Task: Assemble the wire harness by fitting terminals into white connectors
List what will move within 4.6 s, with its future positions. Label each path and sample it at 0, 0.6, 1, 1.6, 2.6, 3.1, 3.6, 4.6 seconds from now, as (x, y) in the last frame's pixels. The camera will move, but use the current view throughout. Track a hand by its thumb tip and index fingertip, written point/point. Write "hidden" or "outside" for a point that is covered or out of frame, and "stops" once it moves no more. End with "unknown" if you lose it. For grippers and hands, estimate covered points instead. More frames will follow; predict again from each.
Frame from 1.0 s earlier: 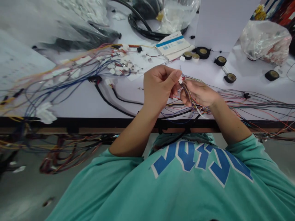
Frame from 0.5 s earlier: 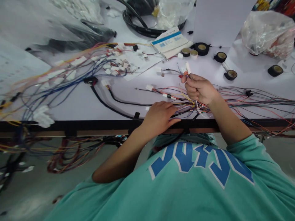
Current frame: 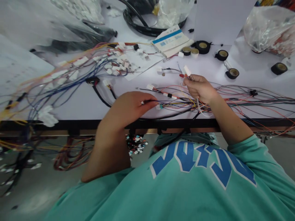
left hand: (158, 103)/(158, 105) (181, 108)/(182, 104) (176, 108)/(176, 109) (168, 94)/(167, 98) (182, 81)/(176, 68) (184, 84)/(178, 62) (184, 83)/(179, 75) (180, 89)/(181, 82)
right hand: (180, 78)/(184, 85) (179, 86)/(180, 92) (178, 85)/(181, 89) (181, 80)/(185, 87) (182, 101)/(184, 104) (187, 105)/(186, 108) (193, 104)/(191, 109) (187, 116)/(188, 117)

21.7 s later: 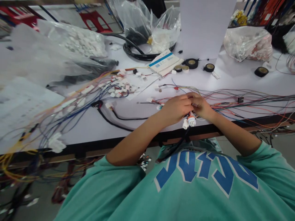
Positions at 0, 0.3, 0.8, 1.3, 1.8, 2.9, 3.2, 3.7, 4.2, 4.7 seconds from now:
black tape roll: (185, 118) (185, 118) (186, 120) (190, 104) (186, 103) (186, 107) (187, 107) (187, 109) (196, 118) (199, 115)
left hand: (188, 110)/(190, 112) (187, 107)/(188, 109) (191, 111)/(188, 113) (189, 113)/(188, 117) (191, 116)/(189, 118) (183, 112)/(181, 113) (181, 111)/(178, 114) (189, 113)/(191, 105) (195, 117)/(192, 116) (193, 111)/(190, 114)
right hand: (185, 106)/(183, 107) (196, 104)/(189, 98) (184, 128)/(184, 129) (189, 110)/(186, 110) (190, 111)/(184, 111) (190, 109)/(192, 107) (193, 109)/(194, 108) (192, 110)/(193, 110) (190, 108)/(192, 108) (192, 108)/(192, 106)

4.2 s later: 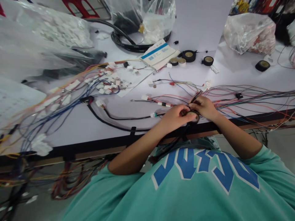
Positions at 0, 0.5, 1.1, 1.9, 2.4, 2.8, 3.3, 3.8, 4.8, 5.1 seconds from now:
black tape roll: (194, 116) (197, 113) (192, 102) (193, 104) (185, 103) (183, 103) (195, 117) (193, 117) hidden hidden
left hand: (192, 115)/(189, 114) (191, 109)/(187, 112) (187, 109)/(188, 109) (188, 105)/(187, 108) (177, 108)/(179, 103) (189, 108)/(186, 100) (189, 113)/(186, 117) (192, 106)/(187, 113) (190, 108)/(192, 108) (190, 105)/(192, 107)
right hand: (188, 106)/(190, 106) (190, 106)/(190, 103) (190, 106)/(185, 106) (187, 110)/(186, 109) (188, 106)/(191, 108) (188, 105)/(191, 108) (186, 105)/(189, 107) (189, 121)/(189, 119) (195, 107)/(195, 106) (194, 104)/(197, 108)

